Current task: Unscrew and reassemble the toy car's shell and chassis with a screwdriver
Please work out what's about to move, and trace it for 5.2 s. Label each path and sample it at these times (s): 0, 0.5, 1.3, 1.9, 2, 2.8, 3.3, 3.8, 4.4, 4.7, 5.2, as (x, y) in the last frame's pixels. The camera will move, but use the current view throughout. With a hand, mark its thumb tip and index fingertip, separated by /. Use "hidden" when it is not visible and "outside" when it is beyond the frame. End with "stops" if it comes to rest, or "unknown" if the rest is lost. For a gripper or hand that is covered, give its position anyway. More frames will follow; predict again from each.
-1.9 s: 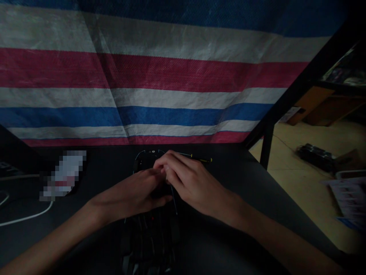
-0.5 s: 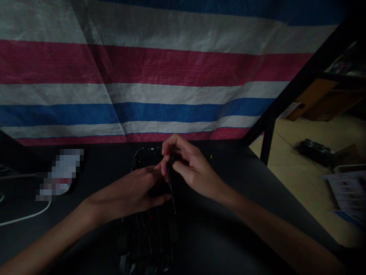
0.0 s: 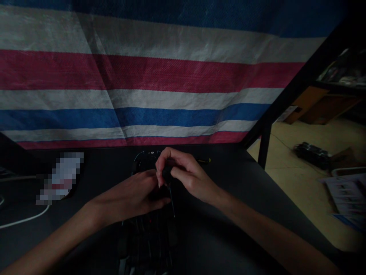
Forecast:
black-handled screwdriver: (168, 176) (176, 177) (195, 171) (188, 201) (188, 202) (187, 204) (187, 204) (187, 202) (192, 182) (201, 172) (147, 183)
black toy car chassis: (149, 223) (149, 223) (149, 223) (149, 223) (149, 223) (148, 222) (148, 221) (153, 216) (154, 214) stops
blue toy car shell: hidden hidden (170, 203) (170, 203) (170, 203) (169, 205) (170, 204) (151, 219) (152, 216) (151, 214) (131, 214)
left hand: (169, 200)/(161, 199) (168, 201)/(169, 195) (167, 201)/(170, 192) (167, 197)/(170, 191) (167, 196)/(168, 191) (169, 188)/(166, 191) (161, 185)/(166, 191) (173, 183)/(173, 187) (186, 182)/(183, 184) (175, 167)/(180, 169) (132, 172)/(132, 148)
right hand: (169, 174)/(162, 170) (170, 154)/(164, 160) (189, 154)/(181, 157) (174, 175)/(168, 179) (174, 176)/(167, 180) (174, 178)/(167, 180) (174, 178)/(168, 179) (174, 178)/(168, 179) (189, 163)/(184, 166) (200, 153)/(197, 160) (144, 167)/(146, 174)

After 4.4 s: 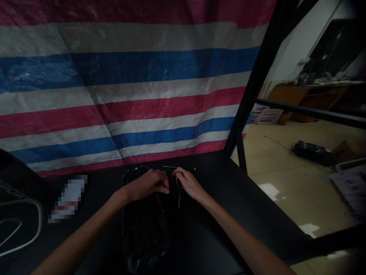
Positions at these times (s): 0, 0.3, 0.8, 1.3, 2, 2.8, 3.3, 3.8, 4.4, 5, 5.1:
black-handled screwdriver: (179, 190) (185, 181) (135, 191) (119, 192) (114, 197) (117, 196) (123, 193) (118, 199) (120, 199) (121, 194) (121, 201)
black toy car chassis: (144, 218) (143, 216) (143, 218) (139, 223) (139, 229) stops
blue toy car shell: (144, 222) (143, 220) (126, 222) (124, 225) (123, 229) stops
left hand: (170, 189)/(169, 192) (161, 178)/(166, 180) (128, 187)/(128, 167) (123, 203)/(126, 172) stops
right hand: (175, 174)/(172, 177) (182, 165)/(181, 171) (132, 179)/(135, 185) (108, 199)/(111, 199) (108, 201)/(107, 199) (112, 201)/(110, 199) (117, 197)/(112, 192) (114, 203)/(107, 198) (118, 203)/(113, 202) (117, 200)/(113, 197) (118, 203)/(111, 200)

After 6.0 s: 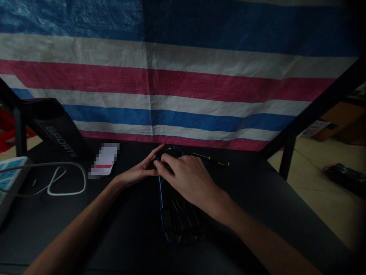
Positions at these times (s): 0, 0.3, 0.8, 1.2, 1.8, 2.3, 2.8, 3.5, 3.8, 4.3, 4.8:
black-handled screwdriver: (166, 167) (168, 167) (166, 169) (163, 170) (163, 167) (161, 165) (160, 164) (165, 170) (163, 159) (157, 160) (157, 163)
right hand: (158, 165)/(162, 168) (162, 170)/(160, 169) (158, 169)/(159, 170) (160, 174)/(155, 170) (158, 171)/(156, 168) (168, 173)/(164, 179) (168, 173)/(150, 173) (157, 166)/(152, 164) (163, 136)/(162, 166) (167, 132)/(158, 161) (165, 136)/(159, 159)

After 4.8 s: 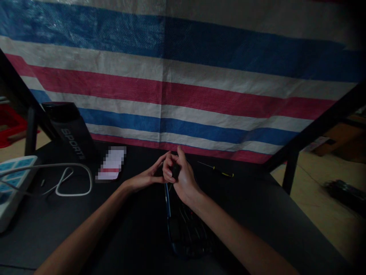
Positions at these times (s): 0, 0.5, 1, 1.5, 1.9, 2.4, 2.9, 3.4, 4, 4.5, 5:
black-handled screwdriver: (174, 172) (170, 170) (230, 184) (219, 184) (222, 198) (223, 209) (223, 209) hidden hidden hidden hidden
black toy car chassis: (185, 212) (185, 212) (185, 212) (185, 212) (185, 212) (189, 205) (190, 202) (190, 206) (216, 196) (222, 198) (222, 197)
blue toy car shell: (168, 207) (168, 207) (168, 207) (168, 207) (168, 207) (173, 202) (173, 204) (172, 204) (187, 201) (185, 201) (186, 197)
left hand: (169, 183)/(170, 153) (168, 182)/(169, 157) (168, 178)/(169, 155) (169, 177)/(173, 163) (170, 179)/(175, 168) (172, 178)/(176, 163) (173, 177)/(176, 159) (172, 177)/(174, 160) (170, 174)/(173, 161) (166, 171)/(169, 159) (169, 168)/(170, 158)
right hand: (177, 145)/(170, 166) (166, 141)/(163, 163) (214, 165)/(213, 167) (212, 183)/(208, 179) (212, 171)/(211, 176) (165, 161)/(179, 153) (167, 164)/(179, 150) (167, 167)/(178, 151) (206, 173)/(199, 162) (229, 182)/(223, 177) unknown

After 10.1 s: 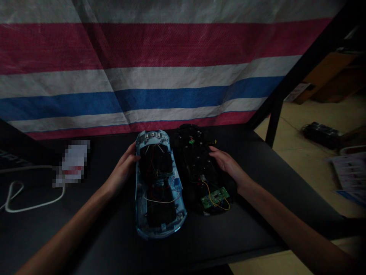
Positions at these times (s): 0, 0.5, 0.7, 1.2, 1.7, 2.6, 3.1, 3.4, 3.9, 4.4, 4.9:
black toy car chassis: (202, 167) (202, 167) (202, 168) (202, 167) (203, 167) (203, 168) (202, 167) (207, 164) (221, 173) (170, 168) (160, 190)
blue toy car shell: (158, 183) (158, 183) (158, 183) (159, 183) (159, 183) (158, 183) (157, 183) (156, 183) (156, 184) (152, 184) (141, 195)
right hand: (208, 155)/(202, 149) (208, 155)/(204, 150) (208, 155)/(204, 151) (208, 155)/(203, 150) (208, 155)/(201, 149) (208, 155)/(201, 148) (210, 154)/(204, 147) (215, 150)/(207, 148) (245, 157)/(208, 156) (162, 147)/(166, 134) (117, 171)/(148, 147)

